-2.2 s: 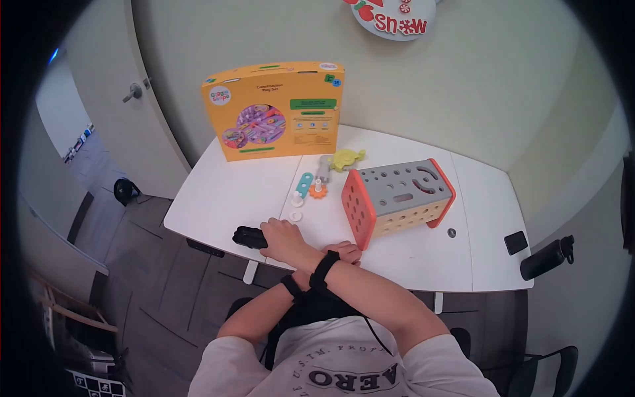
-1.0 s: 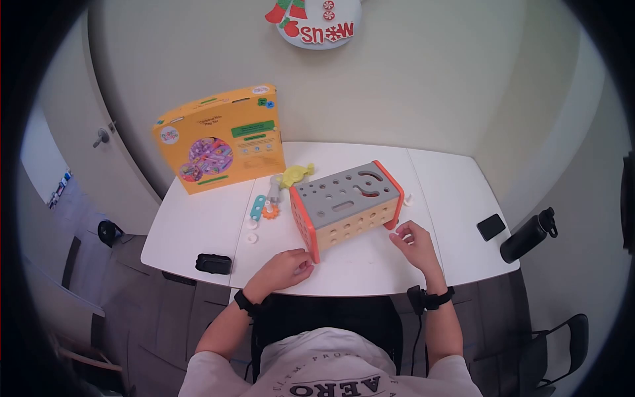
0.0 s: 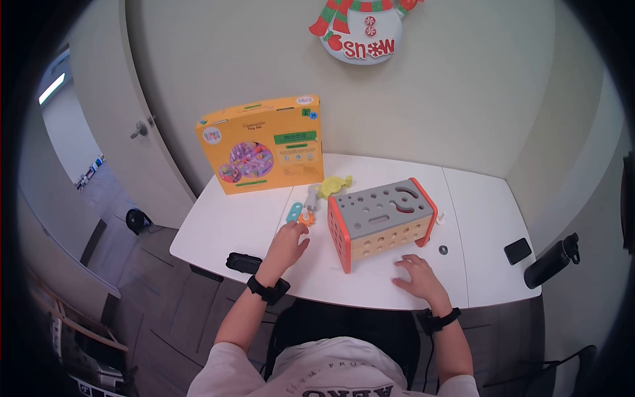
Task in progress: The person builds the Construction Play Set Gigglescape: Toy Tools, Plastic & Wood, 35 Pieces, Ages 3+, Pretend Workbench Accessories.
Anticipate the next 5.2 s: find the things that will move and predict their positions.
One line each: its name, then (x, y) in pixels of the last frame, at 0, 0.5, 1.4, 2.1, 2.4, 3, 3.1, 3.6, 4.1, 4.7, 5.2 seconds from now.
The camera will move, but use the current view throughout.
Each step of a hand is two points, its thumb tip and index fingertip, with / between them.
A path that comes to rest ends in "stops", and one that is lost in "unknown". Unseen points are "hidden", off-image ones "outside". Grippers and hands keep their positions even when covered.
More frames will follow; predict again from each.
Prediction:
yellow toy circular saw with gray mount: (330, 187) (334, 186) (342, 154) (358, 190) stops
white toy bolt: hidden hidden hidden hidden hidden hidden hidden hidden (289, 224) (369, 277) (379, 264)
left hand: (307, 240)/(305, 233) (319, 198)/(313, 195) (334, 176)/(329, 166) (346, 203)/(342, 189) (348, 204)/(340, 190) (304, 217)/(306, 206) (305, 218)/(308, 209) (305, 218)/(308, 205) (287, 224)/(288, 219) (352, 279)/(358, 271) (354, 266)/(358, 256)
right hand: (395, 282)/(397, 265) (396, 282)/(398, 265) (394, 282)/(398, 264) (395, 282)/(398, 265) (394, 281)/(398, 263) (393, 281)/(398, 264) (394, 281)/(397, 263) (396, 282)/(400, 263) (396, 282)/(399, 264) (378, 289)/(377, 276) (389, 276)/(391, 261)

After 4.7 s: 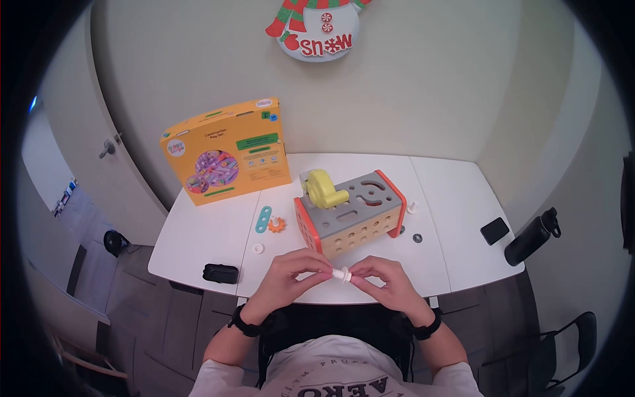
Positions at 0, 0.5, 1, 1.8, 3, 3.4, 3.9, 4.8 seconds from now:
white toy bolt: (341, 274) (351, 260) (396, 188) (390, 193) (390, 193) (389, 191) (390, 189) (389, 195)
left hand: (325, 278)/(330, 269) (326, 265)/(328, 254) (320, 250)/(323, 230) stops
right hand: (353, 285)/(350, 272) (362, 271)/(363, 256) (399, 185)/(400, 180) (380, 185)/(403, 187) (385, 190)/(397, 187) (384, 189)/(394, 185) (387, 186)/(397, 183) (384, 188)/(400, 187)

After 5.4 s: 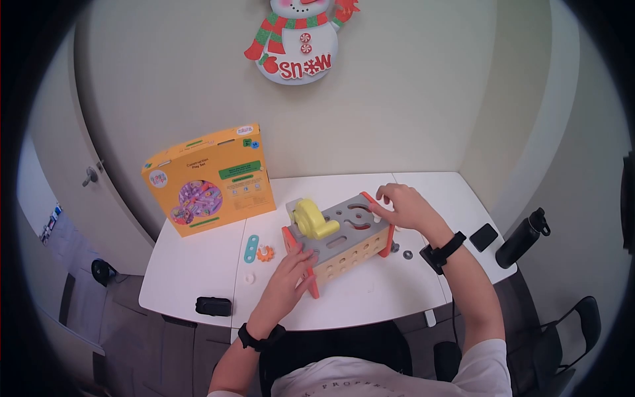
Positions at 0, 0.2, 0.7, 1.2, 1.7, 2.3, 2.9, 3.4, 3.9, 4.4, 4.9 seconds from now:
right hand: (371, 209)/(383, 205) (372, 216)/(382, 211) (374, 217)/(379, 211) (371, 214)/(381, 210) (372, 211)/(378, 208) (371, 210)/(390, 211) (372, 203)/(396, 212) (344, 311)/(352, 304) (345, 320)/(339, 303) (347, 316)/(343, 303) (347, 314)/(343, 303)

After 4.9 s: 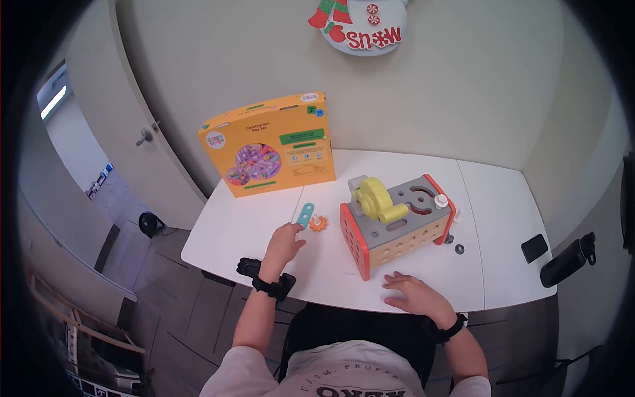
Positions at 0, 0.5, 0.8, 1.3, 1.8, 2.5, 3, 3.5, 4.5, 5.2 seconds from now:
white toy bolt: (457, 216) (457, 216) (457, 216) (471, 214) (383, 279) (336, 239) (332, 226) (341, 224) stops
white toy nut: hidden hidden hidden (317, 250) (351, 278) (316, 245) (317, 236) (334, 251) (373, 285) (384, 277)
left hand: (303, 243)/(301, 230) (299, 253)/(301, 242) (305, 252)/(305, 242) (327, 255)/(328, 250) (370, 279)/(359, 283) (332, 243)/(326, 249) (333, 231)/(324, 233) (341, 229)/(339, 229) (370, 294)/(381, 273) (379, 288)/(391, 263)
right hand: (387, 301)/(386, 288) (446, 249)/(449, 247) (463, 217)/(465, 206) (467, 213)/(469, 214) (384, 288)/(382, 277) (385, 277)/(386, 253) (377, 282)/(378, 265) (379, 284)/(379, 267) (377, 285)/(371, 288) (393, 272)/(381, 267)

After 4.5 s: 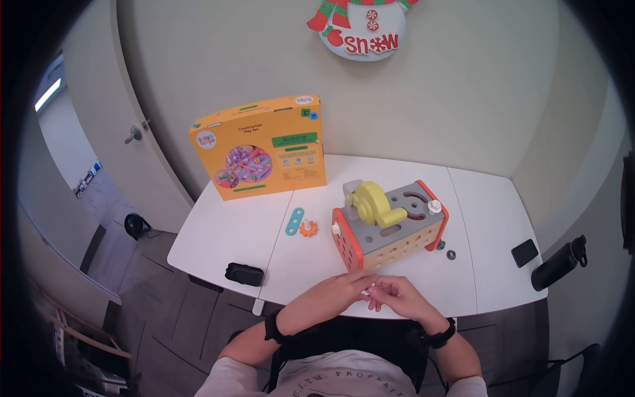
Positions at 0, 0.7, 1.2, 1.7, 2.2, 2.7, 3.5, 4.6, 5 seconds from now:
yellow toy circular saw with gray mount: (373, 203) (373, 203) (373, 203) (373, 203) (373, 203) (357, 173) stops
white toy bolt: (435, 206) (435, 206) (435, 206) (435, 206) (435, 206) (432, 196) stops
white toy nut: (368, 291) (380, 282) (377, 289) (374, 276) hidden hidden hidden hidden hidden
left hand: (364, 300)/(375, 278) (375, 293)/(387, 268) (362, 269)/(343, 217) (367, 271)/(347, 221) (363, 267)/(348, 224) (359, 244)/(344, 211) stops
right hand: (371, 290)/(364, 293) (387, 277)/(375, 272) (377, 288)/(372, 285) (380, 273)/(377, 267) (380, 268)/(377, 259) (379, 265)/(376, 255) (377, 264)/(375, 254) (376, 265)/(374, 258) (374, 267)/(373, 259)

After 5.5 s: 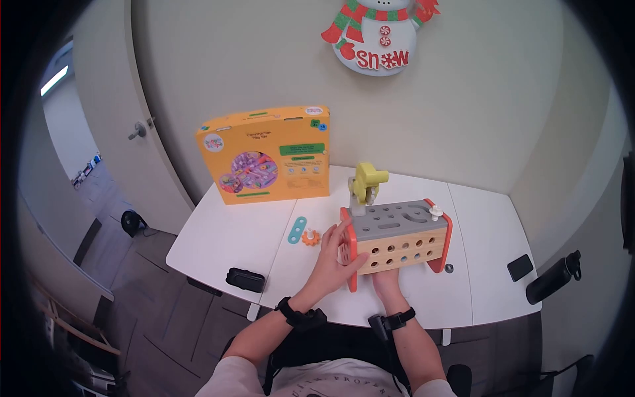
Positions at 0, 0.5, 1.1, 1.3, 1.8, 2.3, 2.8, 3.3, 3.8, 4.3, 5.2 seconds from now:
yellow toy circular saw with gray mount: (365, 184) (363, 181) (364, 182) (364, 182) (365, 183) (366, 183) (366, 183) (365, 183) (360, 181) (361, 204) (358, 208)
white toy bolt: (436, 212) (433, 210) (434, 210) (435, 211) (435, 211) (436, 212) (436, 212) (435, 211) (432, 209) (428, 219) (423, 221)
left hand: (364, 257)/(347, 221) (363, 254)/(345, 219) (362, 254)/(345, 219) (362, 254)/(344, 220) (362, 255)/(345, 220) (363, 255)/(345, 220) (362, 256)/(345, 220) (362, 254)/(345, 220) (358, 253)/(342, 218) (361, 266)/(342, 231) (359, 267)/(328, 222)

